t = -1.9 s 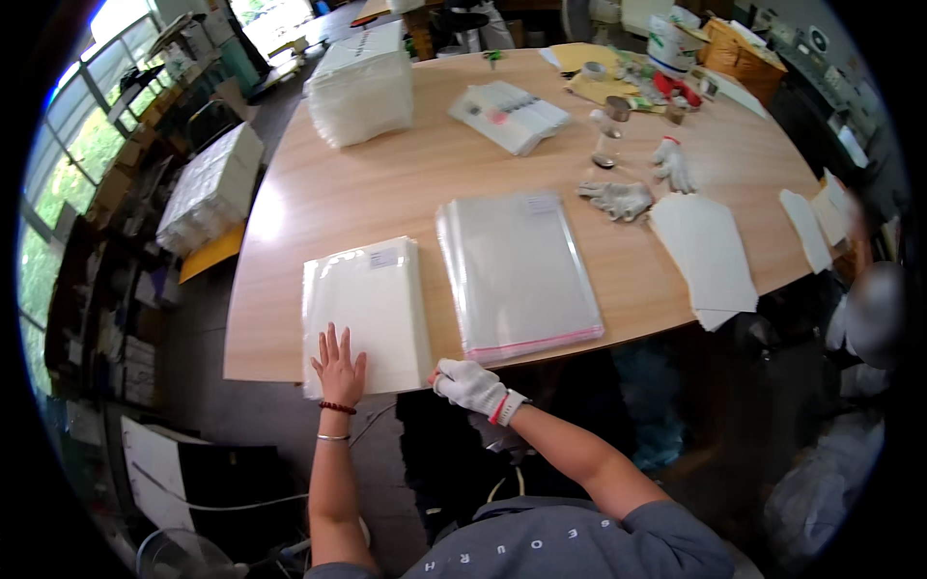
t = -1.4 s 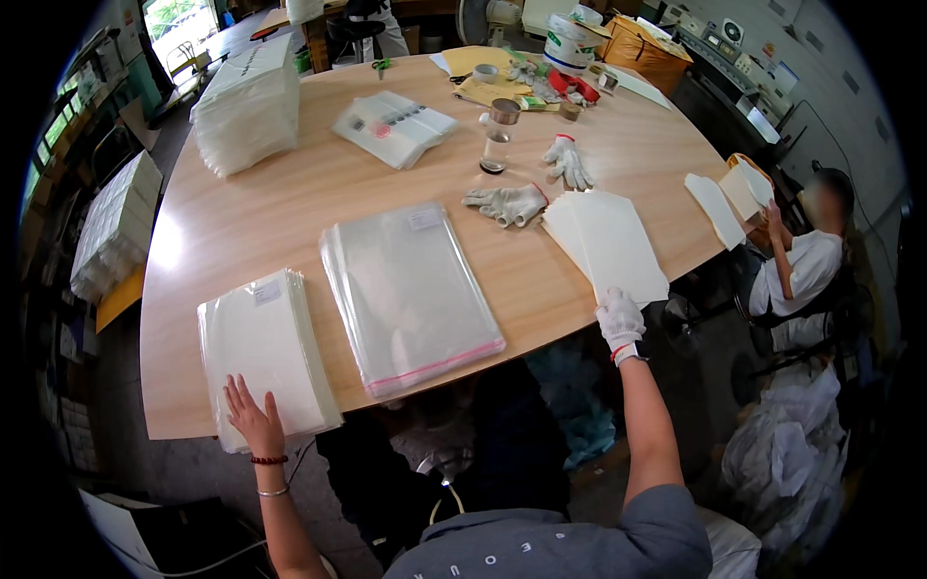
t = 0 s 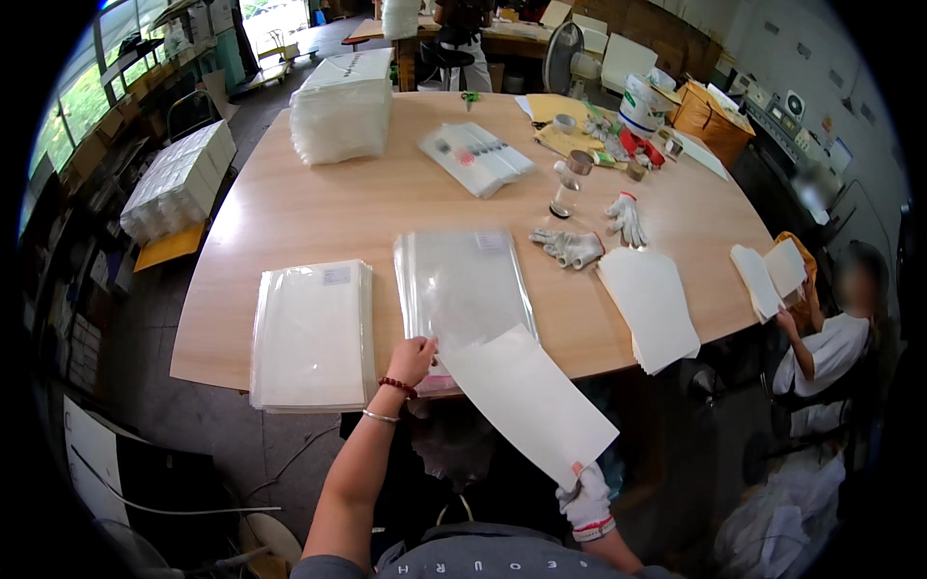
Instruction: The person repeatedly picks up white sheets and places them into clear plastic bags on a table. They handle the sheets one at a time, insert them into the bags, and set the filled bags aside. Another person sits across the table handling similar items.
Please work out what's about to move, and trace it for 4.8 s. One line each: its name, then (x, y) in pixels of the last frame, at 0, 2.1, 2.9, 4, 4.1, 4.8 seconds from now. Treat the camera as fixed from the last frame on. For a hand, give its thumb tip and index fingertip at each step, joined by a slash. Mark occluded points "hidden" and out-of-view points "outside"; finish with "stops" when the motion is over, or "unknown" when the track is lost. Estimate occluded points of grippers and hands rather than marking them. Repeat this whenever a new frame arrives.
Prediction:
white sheet: (529, 402) (480, 337) (475, 342) (316, 338) stops
clear plastic bag: (466, 301) (479, 337) (474, 343) (316, 338) stops
white sheet: (652, 307) (652, 307) (652, 307) (652, 307) (652, 307) (670, 304)
left hand: (434, 343)/(429, 351) (420, 422)/(424, 417) (426, 406)/(425, 407) (282, 371)/(270, 340) (291, 367)/(282, 337) (443, 352)/(444, 349)
right hand: (581, 462)/(572, 453) (628, 435)/(631, 437) (545, 386)/(549, 396) (644, 381)/(640, 385) (665, 380)/(662, 382) (690, 344)/(689, 342)

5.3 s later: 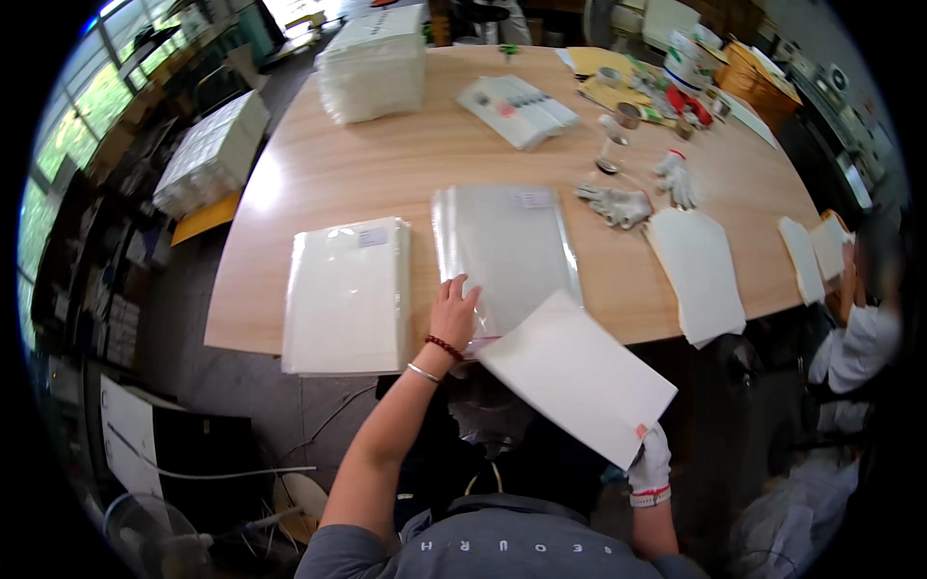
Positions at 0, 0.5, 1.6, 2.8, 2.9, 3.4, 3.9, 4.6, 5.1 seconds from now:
white sheet: (577, 376) (577, 368) (539, 290) (526, 298) (526, 299) (384, 287) (347, 297) stops
clear plastic bag: (510, 268) (512, 267) (539, 290) (527, 298) (527, 298) (385, 287) (347, 297) stops
white sheet: (698, 272) (698, 272) (698, 272) (698, 272) (698, 272) (698, 272) (698, 272) (704, 275) (610, 358)
left hand: (475, 300)/(473, 290) (505, 335)/(504, 328) (482, 379)/(497, 382) (472, 365)/(460, 368) (472, 365)/(462, 367) (320, 356)/(315, 337) (289, 342)/(269, 316) (465, 336)/(473, 310) (484, 303)/(488, 298)
right hand: (643, 427)/(634, 409) (623, 427)/(617, 416) (487, 388)/(491, 383) (592, 349)/(598, 354) (593, 348)/(599, 355) (453, 346)/(457, 346) (502, 360)/(503, 362) (733, 326)/(726, 328) (683, 397)/(672, 381)

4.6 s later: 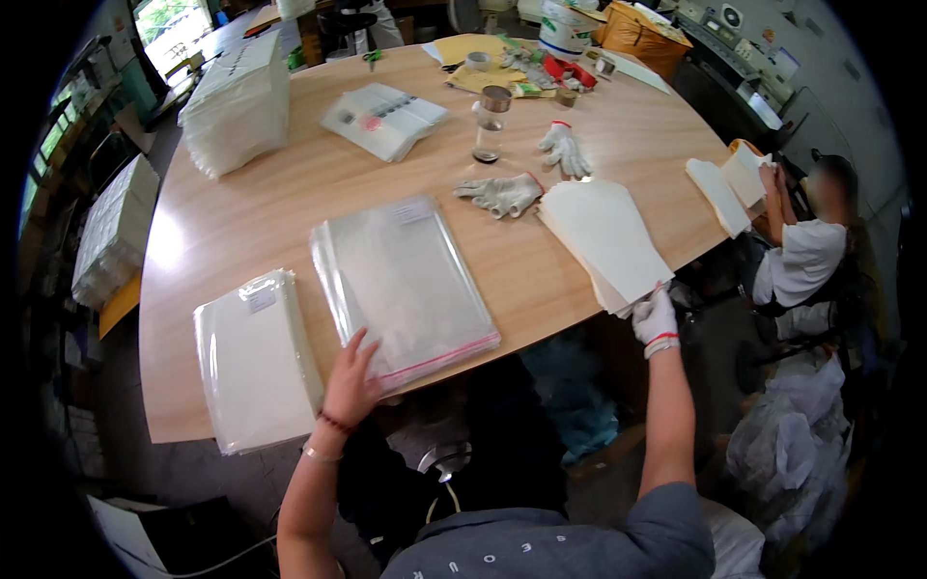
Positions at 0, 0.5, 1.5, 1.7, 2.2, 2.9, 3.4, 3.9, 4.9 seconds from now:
white sheet: (614, 240) (530, 359) (474, 383) (449, 351) (432, 313) (431, 317) (429, 322) (428, 331) (255, 360)
clear plastic bag: (408, 291) (397, 291) (419, 293) (443, 327) (430, 314) (430, 318) (430, 322) (428, 331) (254, 361)
left hand: (376, 375)/(375, 346) (388, 332)/(390, 326) (475, 378)/(477, 371) (477, 399)/(476, 390) (413, 416)/(422, 407) (391, 417)/(399, 412) (405, 410)/(397, 411) (397, 407)/(391, 398) (226, 376)/(215, 372)
right hand: (659, 283)/(652, 288) (621, 377)/(605, 362) (537, 432)/(526, 430) (501, 408)/(491, 405) (448, 416)/(446, 412) (607, 376)/(608, 376) (516, 367)/(517, 365) (505, 370)/(501, 362) (292, 369)/(310, 342)

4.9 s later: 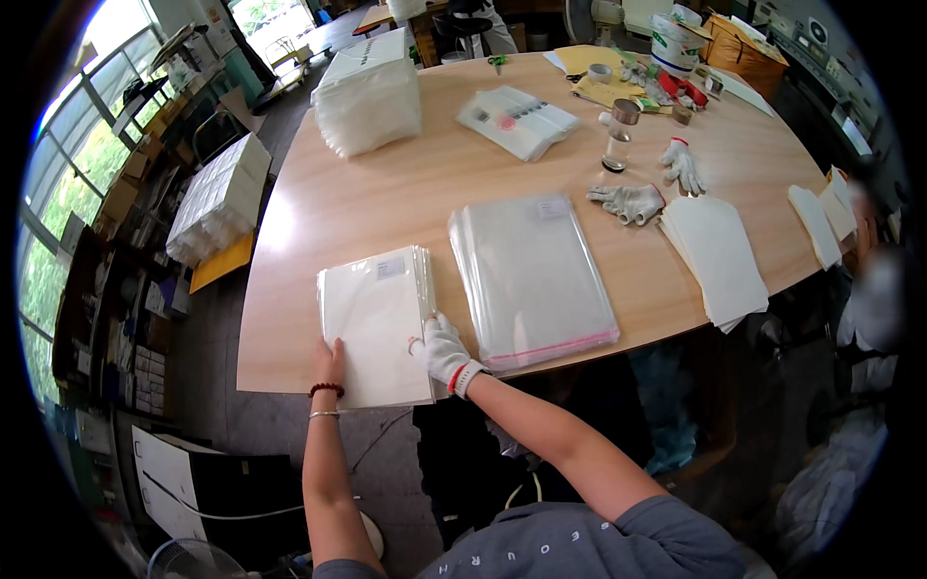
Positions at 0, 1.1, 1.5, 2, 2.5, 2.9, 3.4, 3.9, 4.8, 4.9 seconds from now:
white sheet: (718, 256) (719, 259) (736, 254) (610, 380) (611, 371) (571, 331) (558, 301) (554, 308) stops
clear plastic bag: (535, 279) (535, 279) (535, 279) (535, 275) (537, 280) (567, 321) (558, 301) (554, 308) stops
left hand: (338, 339)/(324, 334) (487, 340)/(490, 314) (515, 320)/(514, 318) (503, 318)/(505, 303) (549, 339)/(550, 328) (582, 393)/(585, 382) (523, 396)/(536, 393) (510, 395)/(526, 394) (500, 398)/(521, 404) (494, 401)/(508, 403)
right hand: (413, 340)/(434, 317) (744, 318)/(736, 318) (759, 295)/(755, 297) (675, 421)/(665, 409) (655, 421)/(646, 421) (604, 391)/(597, 390) (557, 397)/(559, 393) (766, 315)/(758, 320) (743, 357)/(740, 362) (700, 393)/(701, 389)

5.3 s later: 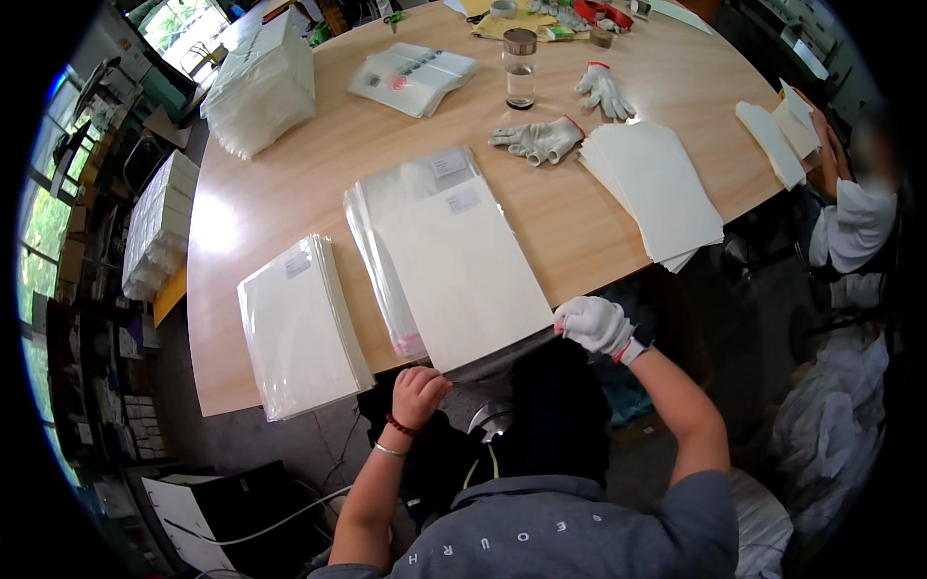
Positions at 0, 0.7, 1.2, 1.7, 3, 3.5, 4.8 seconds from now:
white sheet: (463, 275) (445, 293) (297, 325) stops
clear plastic bag: (463, 275) (445, 294) (297, 325) stops
white sheet: (658, 190) (658, 190) (658, 190) (658, 187) (539, 337) (528, 345) (468, 271)
clear plastic bag: (433, 246) (433, 246) (433, 246) (433, 246) (437, 240) (452, 246) (470, 270)
left hand: (448, 381)/(443, 376) (407, 377)/(404, 366) (283, 394)/(260, 373) (302, 366)/(278, 347) (408, 294)/(405, 288) (498, 311)/(502, 303) (438, 376)/(457, 371)
right hand: (560, 327)/(559, 323) (524, 335)/(518, 317) (349, 374)/(350, 361) (649, 265)/(656, 252) (617, 376)/(610, 367) (600, 390)/(591, 387) (697, 253)/(691, 264)

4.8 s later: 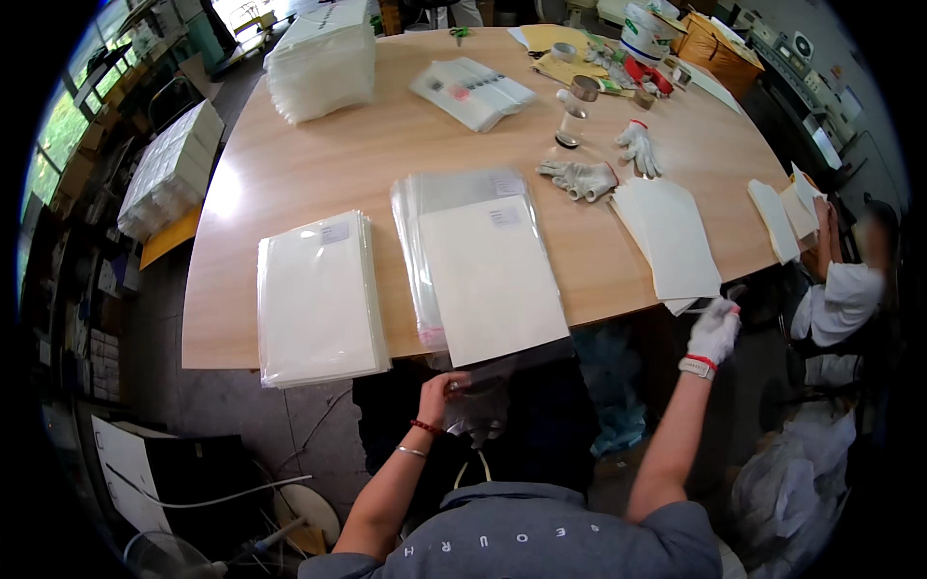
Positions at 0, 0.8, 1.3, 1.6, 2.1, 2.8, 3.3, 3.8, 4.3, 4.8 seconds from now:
white sheet: (494, 281) (490, 285) (415, 295) (313, 296) stops
clear plastic bag: (494, 281) (488, 286) (414, 295) (313, 296) stops
white sheet: (672, 237) (672, 237) (672, 237) (672, 237) (672, 237) (684, 241) (550, 396) (559, 356) (532, 349) (498, 277)
clear plastic bag: (469, 255) (469, 255) (469, 255) (469, 255) (469, 255) (469, 255) (480, 249) (471, 249) (495, 274) (498, 276)
left hand: (445, 374)/(462, 373) (435, 358)/(427, 360) (360, 373)/(356, 363) (272, 368)/(258, 346) (310, 342)/(290, 319) (459, 309)/(460, 294) (461, 296)/(460, 292) (455, 308)/(458, 317) (536, 357)/(538, 349) (475, 369)/(478, 361)
right hand: (699, 300)/(692, 308) (560, 331)/(569, 331) (490, 346)/(486, 331) (365, 354)/(369, 344) (627, 304)/(633, 303) (711, 278)/(707, 280) (636, 405)/(624, 394) (614, 401)/(608, 387) (585, 401)/(578, 400) (535, 365)/(529, 365)

